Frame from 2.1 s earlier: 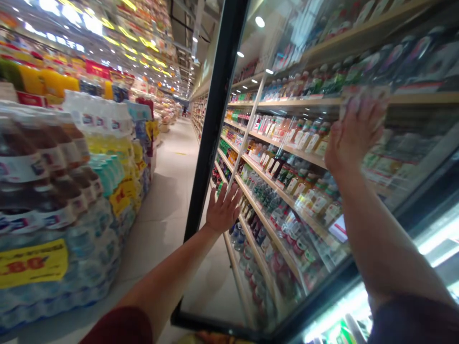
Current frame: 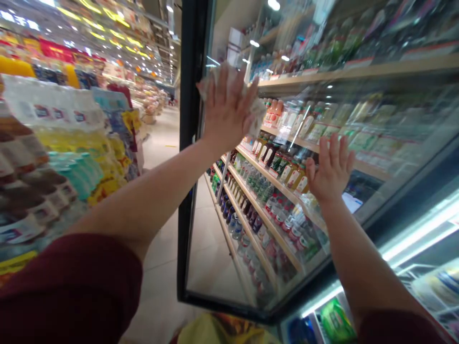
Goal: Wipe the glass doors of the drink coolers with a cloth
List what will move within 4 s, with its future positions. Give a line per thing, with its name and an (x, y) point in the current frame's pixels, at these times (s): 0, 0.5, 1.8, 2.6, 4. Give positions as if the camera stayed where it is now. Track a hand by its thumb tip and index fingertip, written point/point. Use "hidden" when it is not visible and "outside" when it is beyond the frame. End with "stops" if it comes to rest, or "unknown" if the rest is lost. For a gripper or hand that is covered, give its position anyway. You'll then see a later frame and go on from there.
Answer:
whitish cleaning cloth: (233, 100) (241, 79) (244, 138) (269, 126) (228, 134)
left hand: (255, 119)/(255, 86) (264, 108)/(272, 71) (254, 155)/(267, 137) (281, 142)/(293, 119) (251, 155)/(253, 125)

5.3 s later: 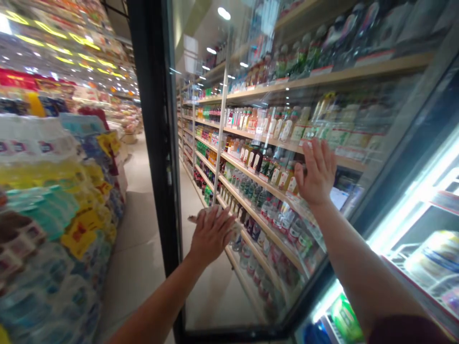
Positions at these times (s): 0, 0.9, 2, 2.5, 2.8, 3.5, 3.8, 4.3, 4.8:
whitish cleaning cloth: (217, 223) (211, 210) (288, 190) (321, 185) (302, 229) (355, 210) (348, 213) (298, 223) (279, 217)
left hand: (230, 225)/(235, 210) (229, 214)/(228, 195) (220, 228)/(215, 210) (220, 222)/(218, 206) (219, 223)/(216, 207) (216, 227)/(211, 210) stops
right hand: (297, 166)/(305, 143) (299, 166)/(307, 144) (267, 203)/(275, 185) (302, 194)/(319, 177) (292, 224)/(305, 211) (341, 213)/(363, 201) (333, 215)/(354, 203) (286, 230)/(293, 215) (264, 229)/(270, 212)

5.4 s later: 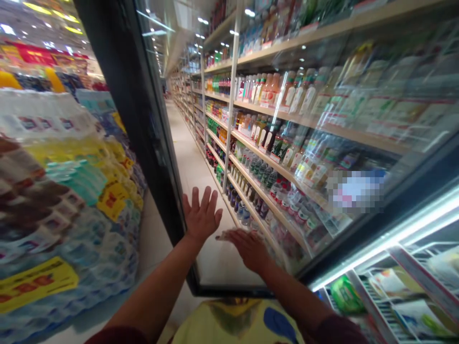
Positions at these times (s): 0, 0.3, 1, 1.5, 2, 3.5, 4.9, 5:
whitish cleaning cloth: (240, 238) (251, 209) (237, 231) (240, 214) (327, 221) (295, 175) (346, 168) (361, 193)
right hand: (241, 240)/(231, 230) (243, 223)/(237, 210) (239, 236)/(229, 226) (231, 222)/(224, 209) (309, 219)/(330, 209) (273, 185)/(292, 165) (320, 181)/(347, 162) (341, 194)/(371, 181)

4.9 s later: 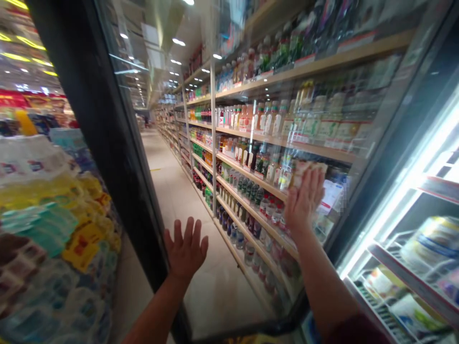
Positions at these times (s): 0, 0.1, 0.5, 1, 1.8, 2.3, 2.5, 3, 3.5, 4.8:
whitish cleaning cloth: (308, 180) (327, 199) (305, 188) (272, 188) (286, 157) (283, 213) (313, 184) (281, 213) (266, 226) (280, 220)
left hand: (206, 233)/(200, 222) (206, 233)/(200, 222) (206, 233)/(199, 221) (206, 232)/(200, 220) (205, 229)/(199, 215) (219, 205)/(213, 188) (219, 206)/(212, 189) (222, 209)/(214, 188) (222, 210)/(213, 189) (211, 230)/(206, 213)
right hand: (291, 193)/(308, 175) (313, 202)/(332, 188) (287, 196)/(306, 180) (258, 202)/(266, 183) (271, 171)/(285, 146) (271, 220)/(281, 204) (294, 198)/(310, 181) (266, 225)/(272, 208) (257, 239)/(254, 224) (266, 234)/(271, 217)

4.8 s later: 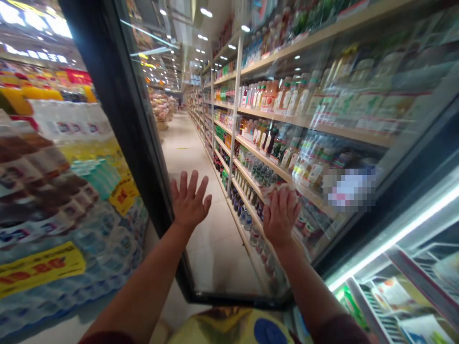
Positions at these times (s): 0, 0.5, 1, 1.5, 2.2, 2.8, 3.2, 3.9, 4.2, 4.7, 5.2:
whitish cleaning cloth: (280, 199) (301, 208) (315, 215) (333, 218) (263, 197) (234, 169) (256, 184) (349, 123) (310, 131) (276, 94) hidden
right hand: (263, 210)/(271, 194) (283, 213)/(297, 199) (295, 220)/(312, 207) (316, 218)/(337, 208) (250, 205)/(256, 187) (228, 185)/(225, 164) (244, 194)/(248, 175) (322, 133)/(354, 107) (289, 140)/(317, 114) (258, 119)/(274, 88) unknown

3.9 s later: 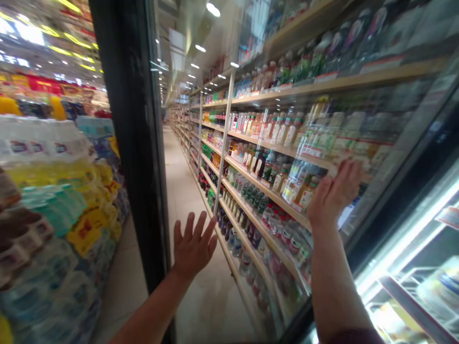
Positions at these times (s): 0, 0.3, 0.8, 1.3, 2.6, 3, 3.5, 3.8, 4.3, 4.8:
whitish cleaning cloth: (347, 173) (317, 177) (290, 147) hidden (267, 244) (296, 233) (322, 240) (335, 253) (295, 254) (257, 227)
right hand: (325, 179)/(348, 160) (298, 184)/(322, 164) (273, 166)/(286, 142) unknown

